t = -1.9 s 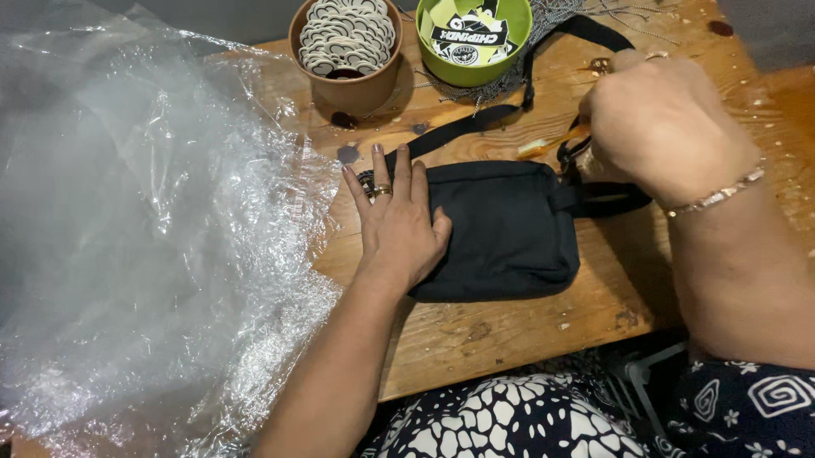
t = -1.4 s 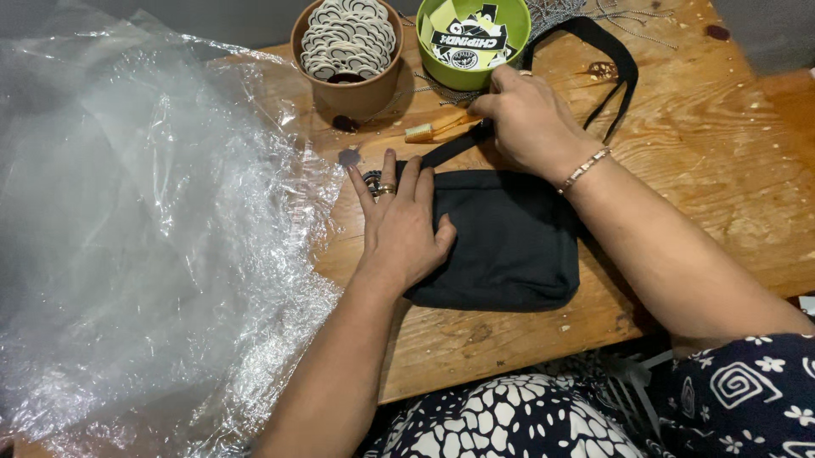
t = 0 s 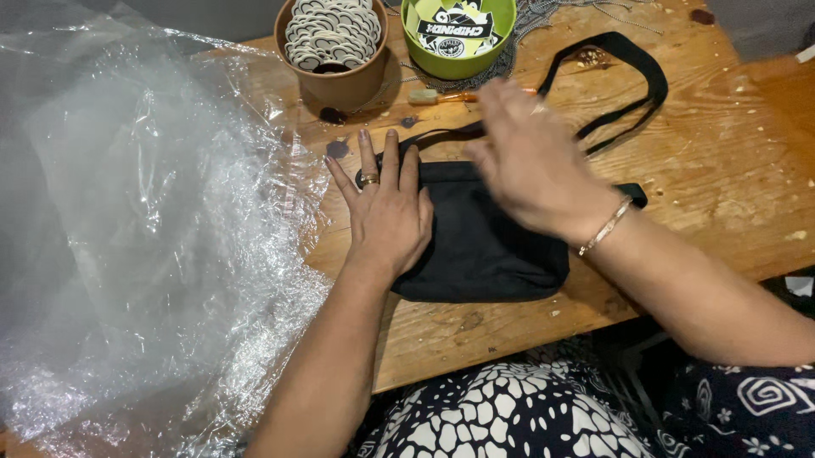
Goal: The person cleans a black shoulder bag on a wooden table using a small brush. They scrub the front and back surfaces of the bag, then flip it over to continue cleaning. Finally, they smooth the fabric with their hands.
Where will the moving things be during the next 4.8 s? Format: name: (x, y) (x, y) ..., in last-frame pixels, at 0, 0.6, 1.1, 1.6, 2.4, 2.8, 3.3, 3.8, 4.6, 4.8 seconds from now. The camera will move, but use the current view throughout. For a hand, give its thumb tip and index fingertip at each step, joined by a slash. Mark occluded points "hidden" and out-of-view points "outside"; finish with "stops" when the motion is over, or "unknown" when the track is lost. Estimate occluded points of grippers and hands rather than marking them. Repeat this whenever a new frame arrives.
black shoulder bag: (471, 230) (472, 220) (473, 218) (479, 218) (473, 100) (485, 273) (467, 273) (463, 266) (468, 238) (474, 225)
left hand: (423, 198)/(412, 151) (420, 196)/(416, 148) (424, 201)/(421, 153) (429, 200)/(414, 145) (365, 158)/(380, 176) (408, 191)/(409, 163) (432, 216)/(426, 206) (416, 199)/(427, 170) (453, 208)/(437, 172) (459, 212)/(428, 170)
right hand: (469, 158)/(479, 113) (440, 266)/(454, 195) (448, 252)/(468, 185) (480, 186)/(481, 139) (543, 155)/(547, 111) (523, 206)/(493, 197) (484, 173)/(481, 102) (574, 48)/(569, 18) (471, 248)/(484, 187) (493, 208)/(516, 148)

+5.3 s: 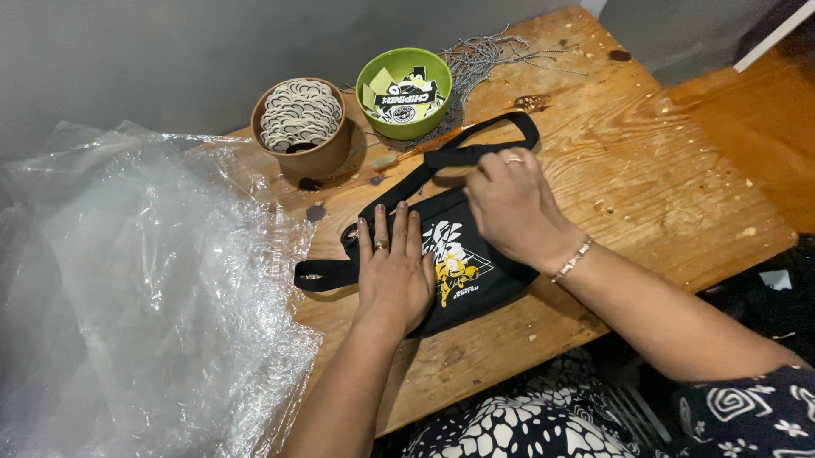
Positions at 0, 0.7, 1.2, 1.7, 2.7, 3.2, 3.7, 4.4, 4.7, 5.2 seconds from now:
left hand: (433, 254)/(415, 216) (430, 259)/(409, 217) (432, 257)/(410, 216) (430, 259)/(408, 217) (433, 259)/(412, 213) (433, 241)/(411, 197) (421, 234)/(414, 208) (419, 217)/(412, 218) stops
right hand: (465, 190)/(475, 186) (423, 294)/(432, 234) (431, 259)/(440, 205) (453, 251)/(453, 195) (478, 208)/(477, 172) (429, 180)/(425, 179) (410, 181)/(405, 170) (450, 191)/(445, 201) (434, 207)/(427, 213) (427, 213)/(417, 219)

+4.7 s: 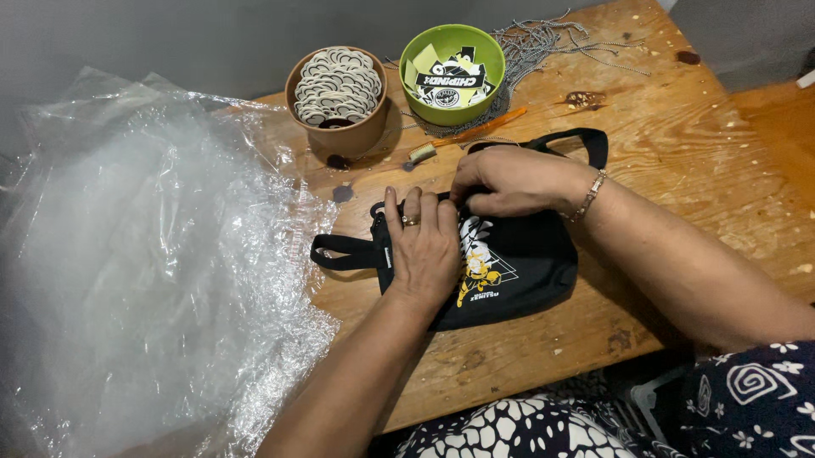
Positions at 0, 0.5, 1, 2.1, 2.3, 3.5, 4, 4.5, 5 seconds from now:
black shoulder bag: (478, 257) (478, 258) (479, 257) (482, 258) (484, 258) (480, 274) (478, 274) (478, 276) (479, 286)
left hand: (453, 210)/(444, 212) (451, 209)/(445, 208) (453, 213)/(444, 206) (452, 214)/(450, 211) (456, 214)/(457, 210) (442, 212)/(438, 210) (449, 227)/(436, 208) (441, 215)/(437, 210) (441, 227)/(440, 222)
right hand: (468, 203)/(459, 208) (459, 208)/(447, 212) (473, 210)/(461, 204) (468, 182)/(481, 194) (468, 206)/(468, 200) (451, 208)/(457, 200) (469, 211)/(466, 209) (461, 207)/(464, 202) (452, 223)/(453, 214)

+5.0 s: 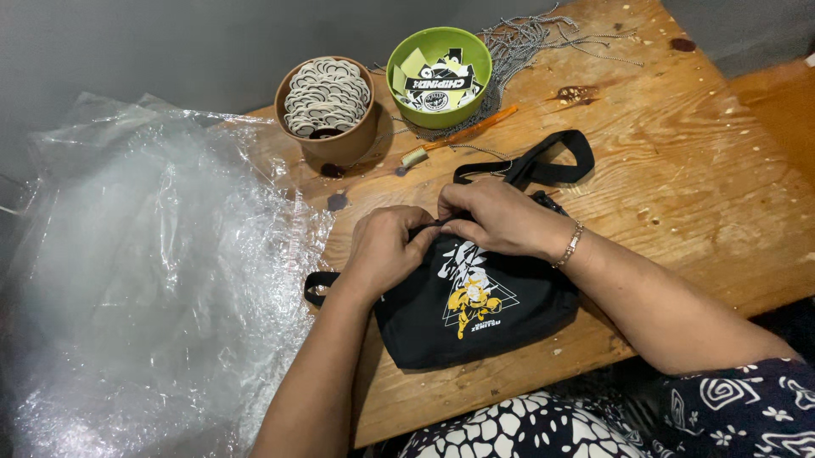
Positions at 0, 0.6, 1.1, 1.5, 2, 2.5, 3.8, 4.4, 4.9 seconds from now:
left hand: (434, 230)/(433, 226) (439, 236)/(424, 221) (435, 225)/(429, 213) (478, 231)/(445, 217) (478, 237)/(468, 215) (471, 230)/(481, 211) (467, 223)/(461, 230) (457, 229)/(454, 228) (471, 229)/(450, 230)
right hand: (444, 226)/(445, 218) (445, 217)/(452, 215) (442, 212)/(454, 211) (537, 156)/(557, 142) (460, 176)/(513, 186) (483, 182)/(493, 165) (485, 210)/(471, 208) (492, 242)/(476, 213) (490, 241)/(481, 213)

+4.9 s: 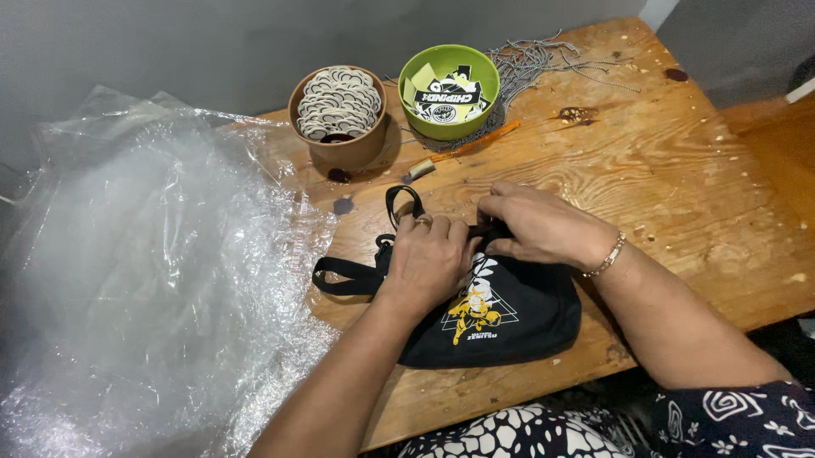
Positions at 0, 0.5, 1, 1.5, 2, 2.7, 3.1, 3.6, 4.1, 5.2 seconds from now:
black shoulder bag: (481, 295) (478, 290) (473, 288) (467, 283) (473, 291) (473, 287) (473, 286) (470, 289) (472, 285) (478, 292)
left hand: (475, 238)/(455, 238) (483, 257)/(451, 240) (476, 258)/(452, 231) (432, 204)/(388, 207) (453, 226)/(447, 219) (447, 251)/(432, 227) (453, 241)/(431, 231) (451, 239)/(426, 252) (449, 244)/(418, 246) (437, 246)/(424, 239)
right hand: (492, 250)/(484, 224) (499, 243)/(487, 216) (486, 253)/(489, 245) (481, 247)/(470, 232) (484, 248)/(466, 245) (460, 244)/(459, 225) (458, 227)/(475, 233) (444, 218)/(468, 230) (447, 207)/(478, 230) (455, 257)/(459, 215)

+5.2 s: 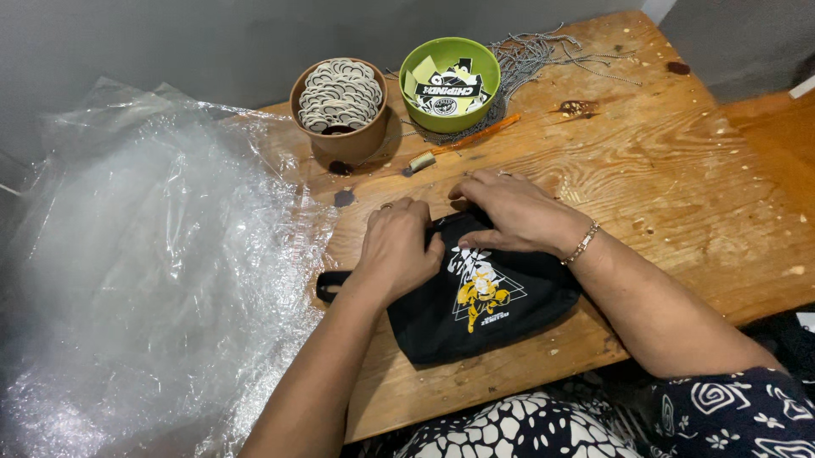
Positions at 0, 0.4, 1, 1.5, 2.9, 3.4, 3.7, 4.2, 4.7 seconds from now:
black shoulder bag: (479, 284) (455, 274) (432, 281) (432, 281) (439, 289) (433, 288) (431, 281) (446, 264) (450, 264)
left hand: (438, 238)/(426, 231) (446, 234)/(428, 197) (455, 221)/(435, 213) (456, 216)/(442, 211) (467, 205)/(458, 199) (443, 201)/(432, 198) (440, 200)/(432, 181) (497, 221)/(453, 183) (471, 250)/(426, 205)
right hand: (457, 248)/(461, 207) (453, 232)/(461, 211) (457, 222)/(458, 198) (470, 200)/(466, 190) (470, 199)/(466, 178) (465, 205)/(470, 194) (458, 219)/(452, 183) (460, 262)/(458, 193) (458, 260)/(465, 195)

